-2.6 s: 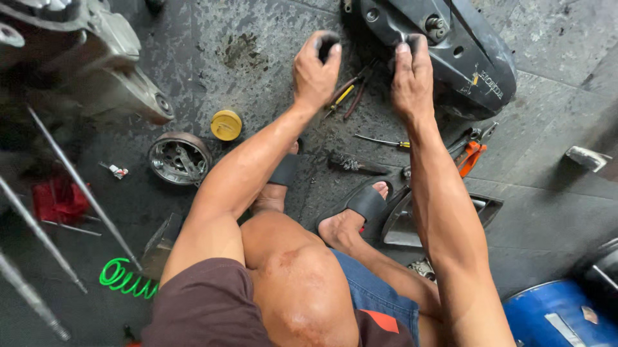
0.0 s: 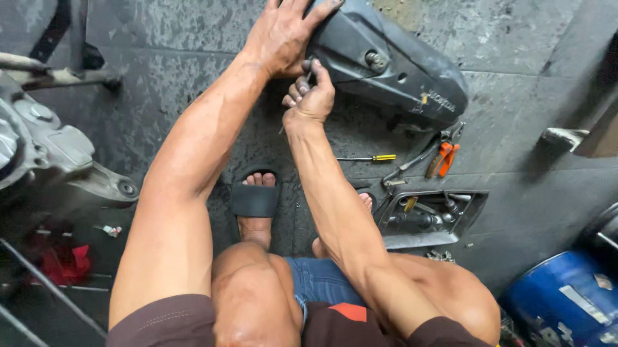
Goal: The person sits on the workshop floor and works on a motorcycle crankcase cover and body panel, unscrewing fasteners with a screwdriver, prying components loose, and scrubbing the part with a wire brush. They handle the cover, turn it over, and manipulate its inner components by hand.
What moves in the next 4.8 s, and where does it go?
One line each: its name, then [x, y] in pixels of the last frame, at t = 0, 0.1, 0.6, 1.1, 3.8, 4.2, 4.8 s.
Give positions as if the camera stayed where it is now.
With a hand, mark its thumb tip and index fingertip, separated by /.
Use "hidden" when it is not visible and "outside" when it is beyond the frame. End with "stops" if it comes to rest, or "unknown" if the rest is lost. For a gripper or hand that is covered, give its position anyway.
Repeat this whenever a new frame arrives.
black Honda crankcase cover: [384, 61] [387, 65] [378, 86] hidden [383, 102] [384, 99] [393, 81]
L-shaped steel wrench: [295, 101] [297, 97] [339, 156] [348, 167] stops
metal kick-start lever: [413, 162] [413, 162] [413, 162] [413, 163] [415, 93] [421, 91] [430, 90]
left hand: [311, 53]/outside [308, 58]/outside [297, 53]/[307, 6] unknown
right hand: [319, 56]/[307, 64] [314, 54]/[301, 67] [342, 152]/[347, 139] [435, 141]/[438, 147] [443, 106]/[446, 105] [445, 108]/[448, 96] [440, 120]/[440, 100]

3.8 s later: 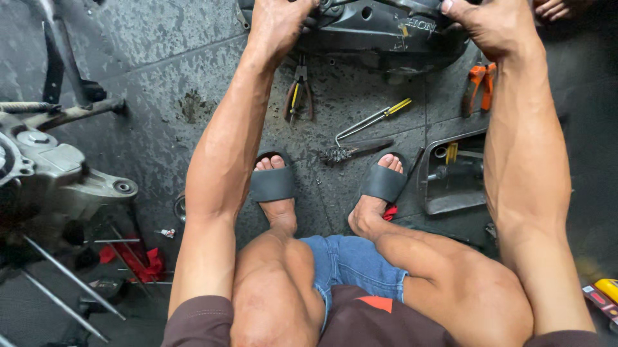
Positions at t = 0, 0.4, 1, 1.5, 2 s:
black Honda crankcase cover: [362, 34] [359, 28] [358, 2] stops
left hand: outside outside [312, 11]/[305, 17] [314, 13]/[302, 16] [314, 16]/[297, 20]
right hand: [451, 12]/[457, 9] [449, 12]/outside [447, 28]/[441, 5] [444, 25]/[442, 13] [442, 25]/[440, 14]

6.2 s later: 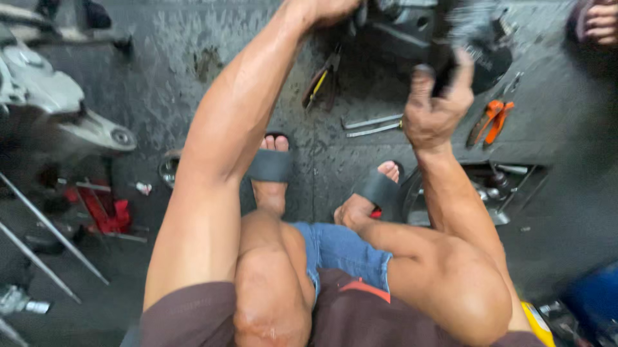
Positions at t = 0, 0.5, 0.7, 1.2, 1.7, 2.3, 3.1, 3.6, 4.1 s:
black Honda crankcase cover: [425, 43] [426, 23] [418, 30] [414, 16] [413, 14] [406, 4] [408, 10] [404, 8] [400, 11]
dark-handled wire brush: [444, 43] [407, 19] [459, 55] [415, 19] [608, 47] [416, 9] [406, 8] outside outside
right hand: [412, 73]/[435, 55] [406, 62]/[424, 49] [422, 66]/[436, 52] [407, 63]/[419, 56] [468, 84]/[474, 64] [419, 54]/[428, 51] [412, 50]/[421, 51] [434, 47]/[438, 51] [486, 79]/[478, 70]

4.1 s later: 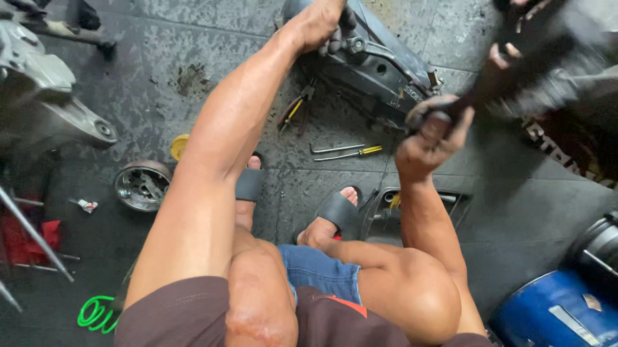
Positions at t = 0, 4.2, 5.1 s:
black Honda crankcase cover: [362, 63] hidden [419, 104]
dark-handled wire brush: [512, 72] [310, 171] [310, 171]
left hand: outside/[351, 18] [264, 92]/[266, 89] [291, 151]/[293, 144]
right hand: [431, 114]/[423, 109] [348, 158]/[349, 159] [357, 163]/[359, 160]

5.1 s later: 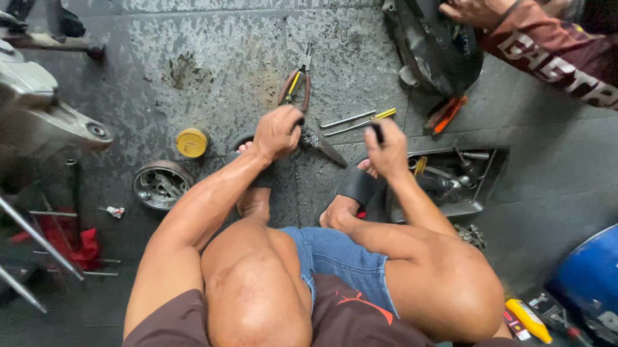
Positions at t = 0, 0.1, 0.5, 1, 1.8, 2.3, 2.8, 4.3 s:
left hand: [298, 127]/[298, 119] [307, 146]/[306, 136] [309, 145]/[308, 136] [307, 143]/[307, 133] [299, 133]/[299, 123] [198, 95]/[185, 81] [211, 93]/[181, 61] [292, 144]/[291, 134]
right hand: [369, 129]/[372, 125] [343, 158]/[344, 151] [341, 156]/[343, 148] [335, 160]/[341, 147] [453, 9]/[457, 2] unknown

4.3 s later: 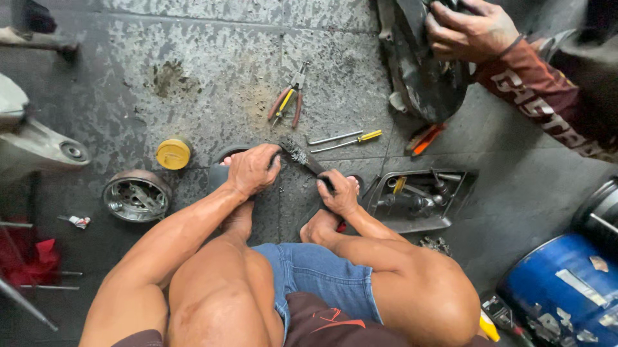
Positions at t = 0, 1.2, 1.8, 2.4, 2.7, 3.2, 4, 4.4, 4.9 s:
low wooden stool: hidden [174, 302] [179, 284] [176, 258] [161, 243] [201, 273] hidden hidden hidden
left hand: [278, 159]/[278, 150] [183, 252]/[149, 246] [161, 258]/[150, 257] [174, 244]/[157, 250] [162, 226]/[151, 229] [225, 182]/[219, 177] [252, 315]/[241, 305] [220, 325]/[210, 323] [207, 325]/[199, 332]
right hand: [318, 183]/[321, 178] [382, 112]/[393, 112] [364, 129]/[365, 124] [370, 124]/[371, 121] [312, 190]/[314, 189] [393, 253]/[392, 255] [273, 274]/[270, 270] [263, 271]/[261, 268] [262, 270]/[262, 267]

